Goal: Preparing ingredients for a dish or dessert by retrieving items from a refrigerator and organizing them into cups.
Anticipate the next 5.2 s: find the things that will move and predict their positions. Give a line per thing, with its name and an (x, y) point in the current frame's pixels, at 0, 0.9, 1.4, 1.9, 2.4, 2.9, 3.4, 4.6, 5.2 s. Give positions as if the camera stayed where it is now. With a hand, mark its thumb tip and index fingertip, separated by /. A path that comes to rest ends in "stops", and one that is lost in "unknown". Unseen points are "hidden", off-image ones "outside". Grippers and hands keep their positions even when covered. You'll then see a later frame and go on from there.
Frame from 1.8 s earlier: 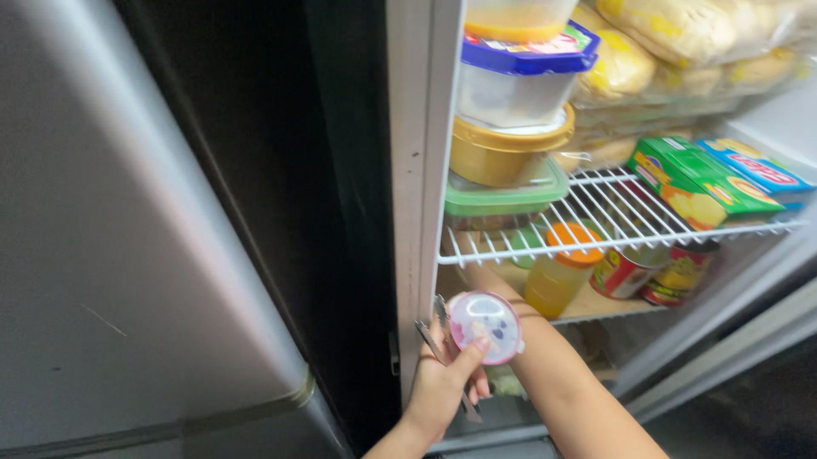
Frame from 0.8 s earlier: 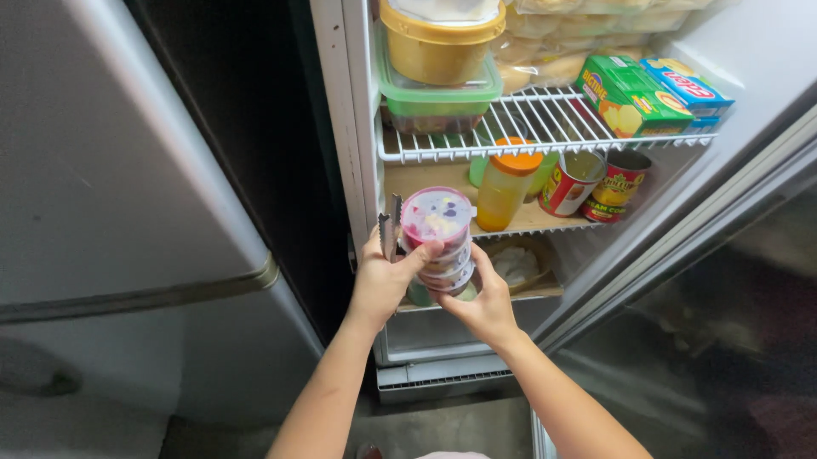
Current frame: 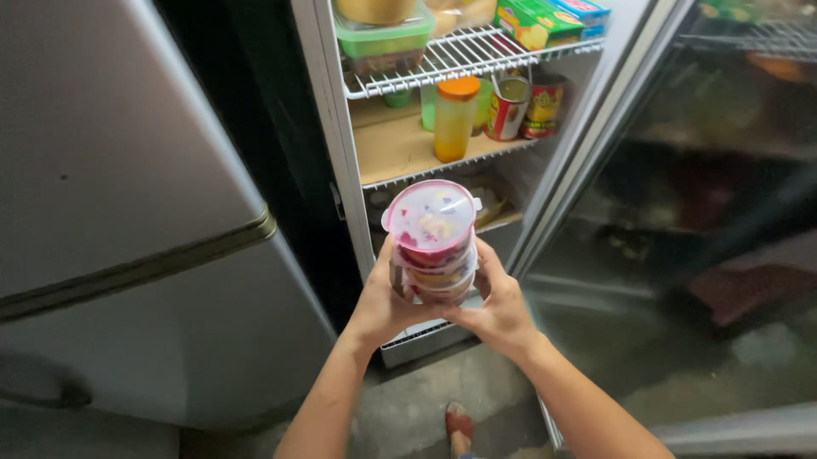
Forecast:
pink-lidded dessert tubs: (431, 226) (391, 295) (336, 333) (330, 392) outside hidden hidden hidden hidden
clear-lidded dessert tubs: (438, 282) (400, 364) (365, 409) outside outside hidden hidden hidden hidden
metal tongs: (397, 279) (340, 378) outside outside outside hidden hidden hidden hidden
glass refrigerator door: (689, 249) (624, 240) (572, 233) (455, 205) (583, 290) hidden hidden hidden hidden
left hand: (453, 310)/(422, 230) (419, 405)/(384, 318) (378, 441)/(349, 344) outside/(331, 393) outside unknown

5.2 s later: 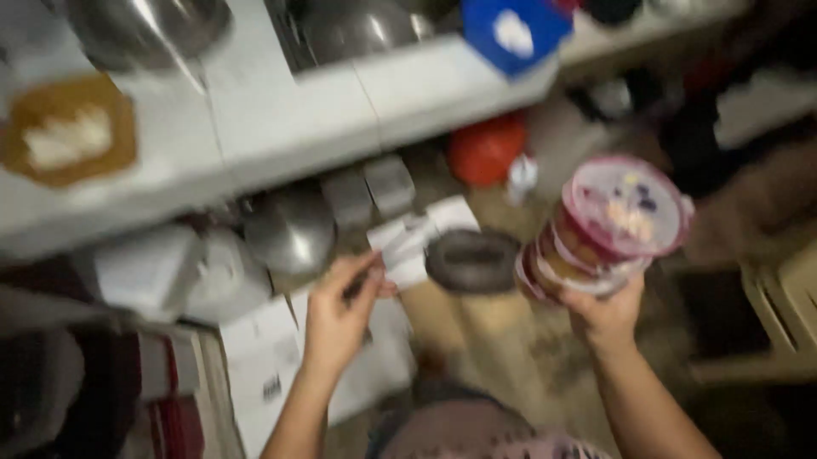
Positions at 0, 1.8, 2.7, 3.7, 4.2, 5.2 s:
pink-lidded dessert tubs: (618, 217) outside outside (105, 317) outside outside
clear-lidded dessert tubs: (560, 268) outside outside (175, 324) outside outside
metal tongs: (380, 261) hidden outside hidden hidden hidden
right hand: (570, 298)/(604, 231) outside outside (199, 333)/(119, 285) outside outside

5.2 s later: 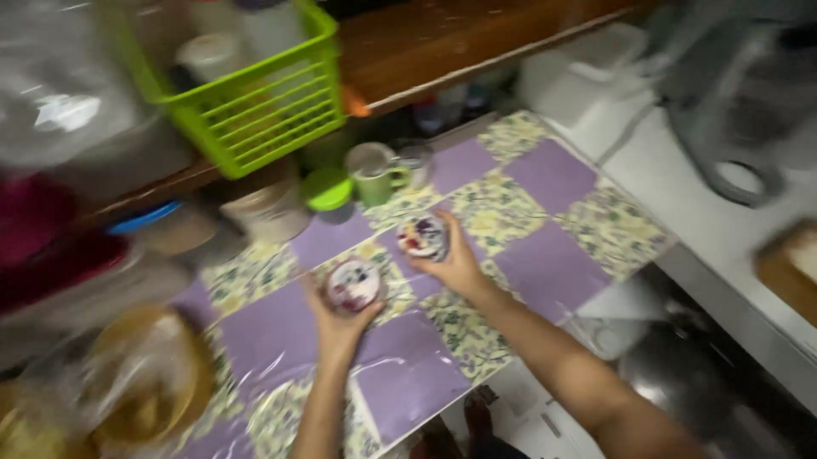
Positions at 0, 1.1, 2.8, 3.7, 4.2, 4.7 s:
left hand: (381, 304)/(306, 272) outside unknown

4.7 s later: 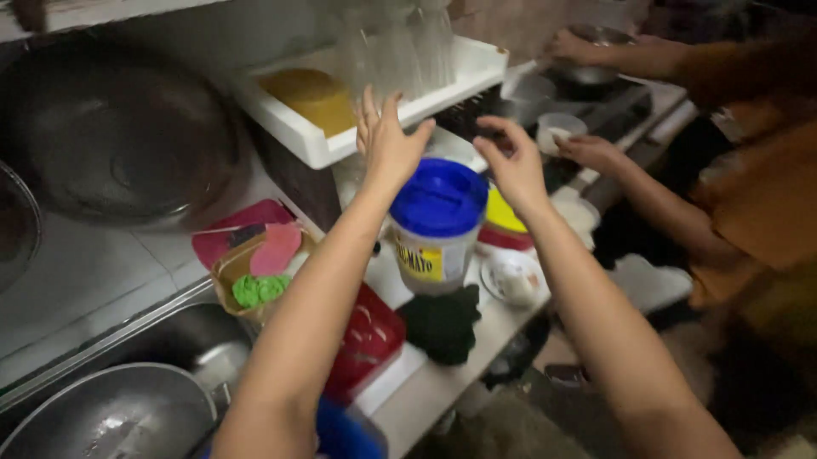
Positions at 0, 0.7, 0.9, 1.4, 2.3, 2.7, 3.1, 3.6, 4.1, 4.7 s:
tall fluted glass: (371, 70) (393, 70) (391, 81) (361, 27) (112, 449) outside hidden hidden hidden hidden
tall fluted glass: (393, 57) (396, 35) (396, 52) (415, 53) (83, 428) outside hidden hidden hidden hidden
tall fluted glass: (415, 51) (424, 66) (422, 70) (453, 36) (44, 317) outside hidden hidden hidden hidden
tall fluted glass: (437, 45) (441, 42) (442, 50) outside (147, 248) outside hidden hidden hidden hidden
left hand: (432, 126)/(399, 92) (406, 32)/(349, 13) (405, 33)/(344, 15) (425, 77)/(372, 40) outside unknown
right hand: (477, 143)/(480, 124) (408, 35)/(420, 25) (406, 30)/(411, 12) (434, 44)/(455, 12) (72, 312)/(51, 282) outside unknown

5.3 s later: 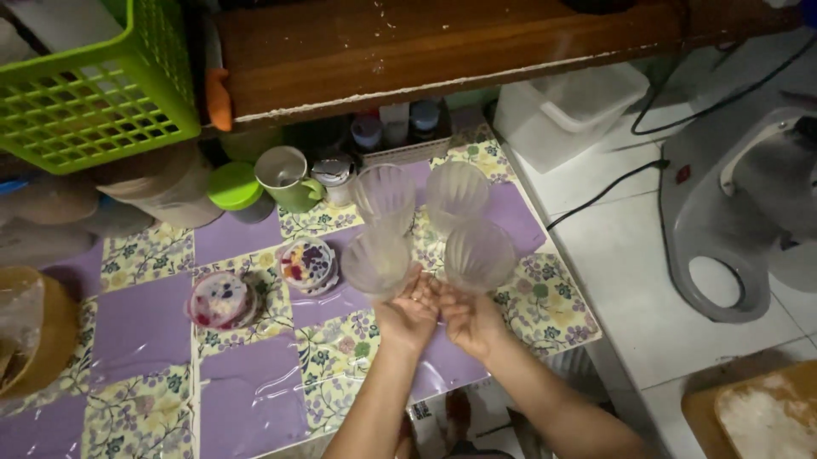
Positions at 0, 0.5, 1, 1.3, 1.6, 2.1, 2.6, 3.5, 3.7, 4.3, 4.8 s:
left hand: (384, 281)/(412, 268) (400, 337)/(434, 362) (0, 265)/(65, 258) outside outside outside outside outside outside outside outside
right hand: (457, 283)/(442, 284) (517, 335)/(486, 373) (167, 228)/(182, 262) outside outside outside outside outside outside outside outside

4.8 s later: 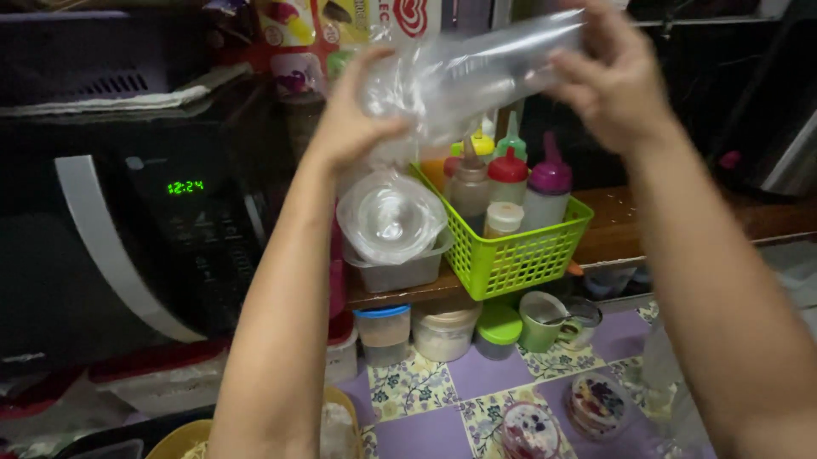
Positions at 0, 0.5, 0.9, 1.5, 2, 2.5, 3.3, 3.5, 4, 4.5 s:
stack of clear plastic cups: (466, 77) (502, 44) (484, 126) (525, 271) (377, 328) (505, 123) (384, 100) (375, 135) hidden hidden
clear plastic cup: (511, 61) (528, 37) (515, 134) (563, 287) (629, 309) (578, 204) (551, 239) (564, 256) (678, 447) outside
clear plastic sleeve: (396, 102) (379, 126) (379, 133) (378, 157) (378, 157) (378, 157) (369, 154) (362, 164) hidden hidden
left hand: (411, 128)/(389, 48) (396, 159)/(353, 88) (449, 112)/(422, 36) (461, 286)/(465, 249) (304, 373)/(344, 356) (444, 171)/(432, 96) (398, 131)/(364, 86) (383, 170)/(368, 161) (443, 355)/(439, 305) outside/(513, 403)
right hand: (552, 60)/(565, 4) (570, 13)/outside (560, 121)/(538, 96) (562, 343)/(573, 248) (604, 371)/(630, 252) (589, 270)/(551, 141) (557, 284)/(536, 179) (574, 309)/(541, 200) outside/(671, 379) outside

